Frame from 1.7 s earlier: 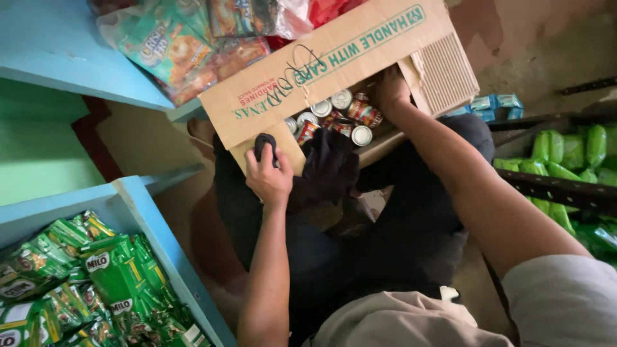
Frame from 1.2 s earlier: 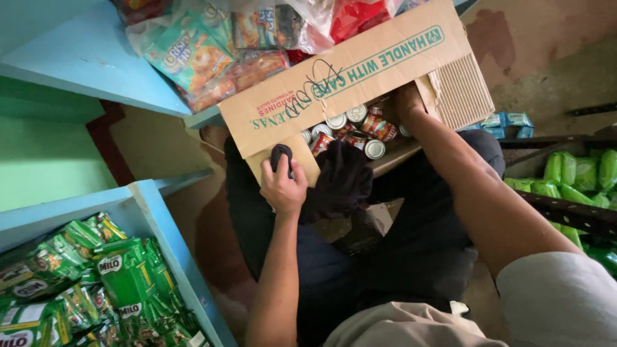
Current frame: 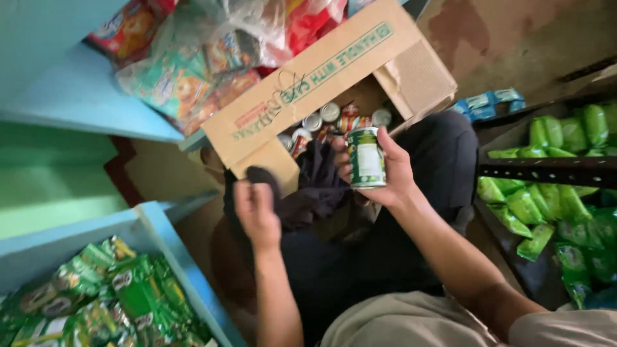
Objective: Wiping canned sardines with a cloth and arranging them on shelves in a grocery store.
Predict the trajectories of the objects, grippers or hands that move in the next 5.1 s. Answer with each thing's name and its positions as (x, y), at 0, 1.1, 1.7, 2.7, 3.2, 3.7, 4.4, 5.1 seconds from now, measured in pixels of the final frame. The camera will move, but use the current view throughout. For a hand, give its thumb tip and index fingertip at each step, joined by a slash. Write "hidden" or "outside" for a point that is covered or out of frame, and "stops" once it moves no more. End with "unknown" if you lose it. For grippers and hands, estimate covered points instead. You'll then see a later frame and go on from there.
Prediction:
black cloth: (308, 188) (256, 188) (278, 170) (271, 179) (271, 179) (271, 179) (260, 179) (291, 177)
green Sallenas sardine can: (365, 158) (359, 165) (370, 164) (377, 179) (365, 178) (370, 160) (338, 181) (341, 139)
left hand: (272, 186)/(274, 191) (173, 214)/(115, 197) (294, 217)/(287, 195) unknown
right hand: (388, 126)/(346, 133) (375, 123)/(339, 135) (394, 122)/(352, 135) (388, 130)/(352, 148) (366, 141)/(345, 156) (378, 125)/(352, 141) (337, 135)/(320, 149) (358, 106)/(324, 106)

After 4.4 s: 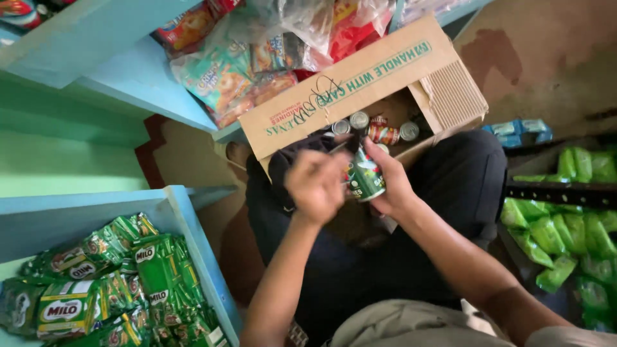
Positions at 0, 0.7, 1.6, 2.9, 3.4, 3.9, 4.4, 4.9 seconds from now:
black cloth: (294, 162) (327, 161) (284, 168) (321, 167) (301, 159) (303, 169) (304, 167) (280, 177)
green Sallenas sardine can: (364, 174) (373, 134) (382, 145) (374, 157) (380, 147) (386, 147) (381, 139) (375, 155)
left hand: (355, 166)/(353, 168) (318, 135)/(319, 132) (349, 161)/(366, 145) (300, 123)/(301, 124) (383, 153)/(377, 149) (382, 163)/(382, 169) (278, 135)/(269, 117) (350, 154)/(369, 143)
right hand: (369, 131)/(350, 143) (395, 102)/(359, 102) (396, 107)/(364, 120) (387, 145)/(352, 118) (393, 129)/(366, 108) (403, 126)/(368, 113) (404, 114)/(362, 118) (401, 127)/(368, 137)

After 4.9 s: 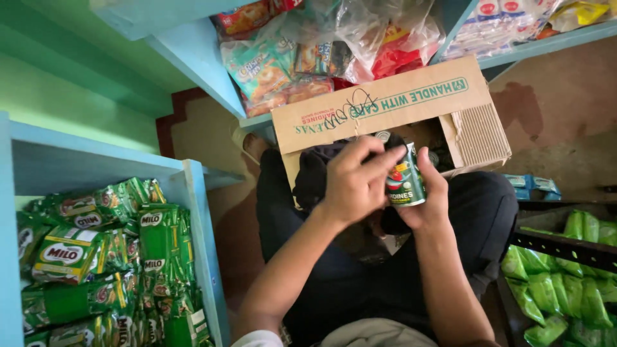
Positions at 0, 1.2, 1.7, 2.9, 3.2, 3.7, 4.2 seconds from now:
black cloth: (318, 172) (361, 170) (341, 168) (340, 157) (360, 165) (348, 165) (350, 170)
green Sallenas sardine can: (403, 176) (406, 173) (394, 161) (384, 181) (394, 166) (398, 162) (401, 161)
left hand: (392, 166)/(413, 160) (359, 136)/(369, 129) (411, 186)/(412, 189) (397, 172)/(397, 173) (353, 140)/(354, 140) (395, 176)/(419, 157) (394, 188)/(414, 171)
right hand: (435, 156)/(400, 158) (435, 149)/(393, 153) (419, 152)/(397, 153) (401, 157)/(379, 167) (422, 139)/(384, 149) (422, 145)/(400, 149) (418, 146)/(402, 154)

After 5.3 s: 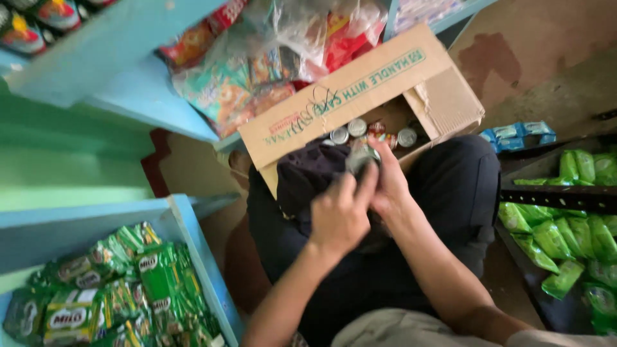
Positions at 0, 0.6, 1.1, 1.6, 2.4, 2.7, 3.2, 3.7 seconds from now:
black cloth: (308, 178) (305, 171) (316, 172) (313, 173) (320, 172) (318, 173) (316, 177) (314, 177)
green Sallenas sardine can: (362, 159) (364, 158) (398, 145) (379, 162) (322, 93) (212, 21) outside outside
left hand: (361, 195)/(378, 164) (347, 187)/(359, 155) (294, 172)/(293, 147) (362, 190)/(384, 168) (297, 184)/(291, 165) (299, 188)/(288, 166) (307, 190)/(292, 169) (309, 192)/(295, 170)
right hand: (372, 135)/(364, 148) (376, 137)/(369, 154) (370, 159)/(393, 127) (364, 167)/(371, 148) (283, 119)/(314, 60) (208, 37)/outside outside outside

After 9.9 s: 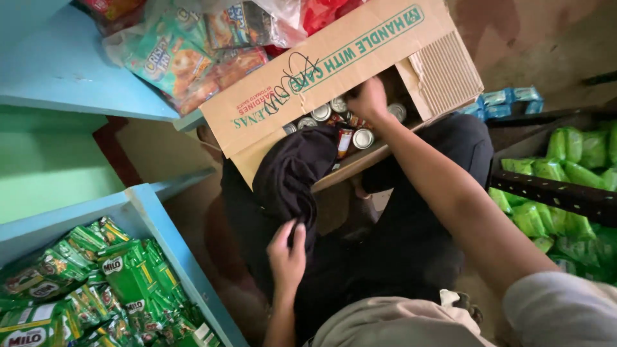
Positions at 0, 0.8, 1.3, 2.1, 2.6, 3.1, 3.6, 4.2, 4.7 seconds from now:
black cloth: (294, 172) (291, 176) (296, 176) (303, 172) (303, 160) (299, 174) (301, 182) (297, 183) (293, 184)
green Sallenas sardine can: hidden hidden (358, 131) (354, 177) (355, 167) (354, 179) (357, 172) stops
left hand: (301, 227)/(298, 220) (284, 232)/(283, 229) (251, 194)/(251, 183) (373, 185)/(369, 192) (328, 173)/(326, 174) (357, 166)/(358, 171) (368, 178)/(370, 184) (366, 178)/(364, 178) (363, 179)/(362, 178)
right hand: (349, 103)/(354, 77) (318, 96)/(329, 84) (373, 125)/(368, 100) (360, 144)/(344, 163) (367, 138)/(335, 146) (357, 149)/(337, 155) (359, 142)/(339, 154) (357, 138)/(342, 157) (355, 138)/(341, 156)

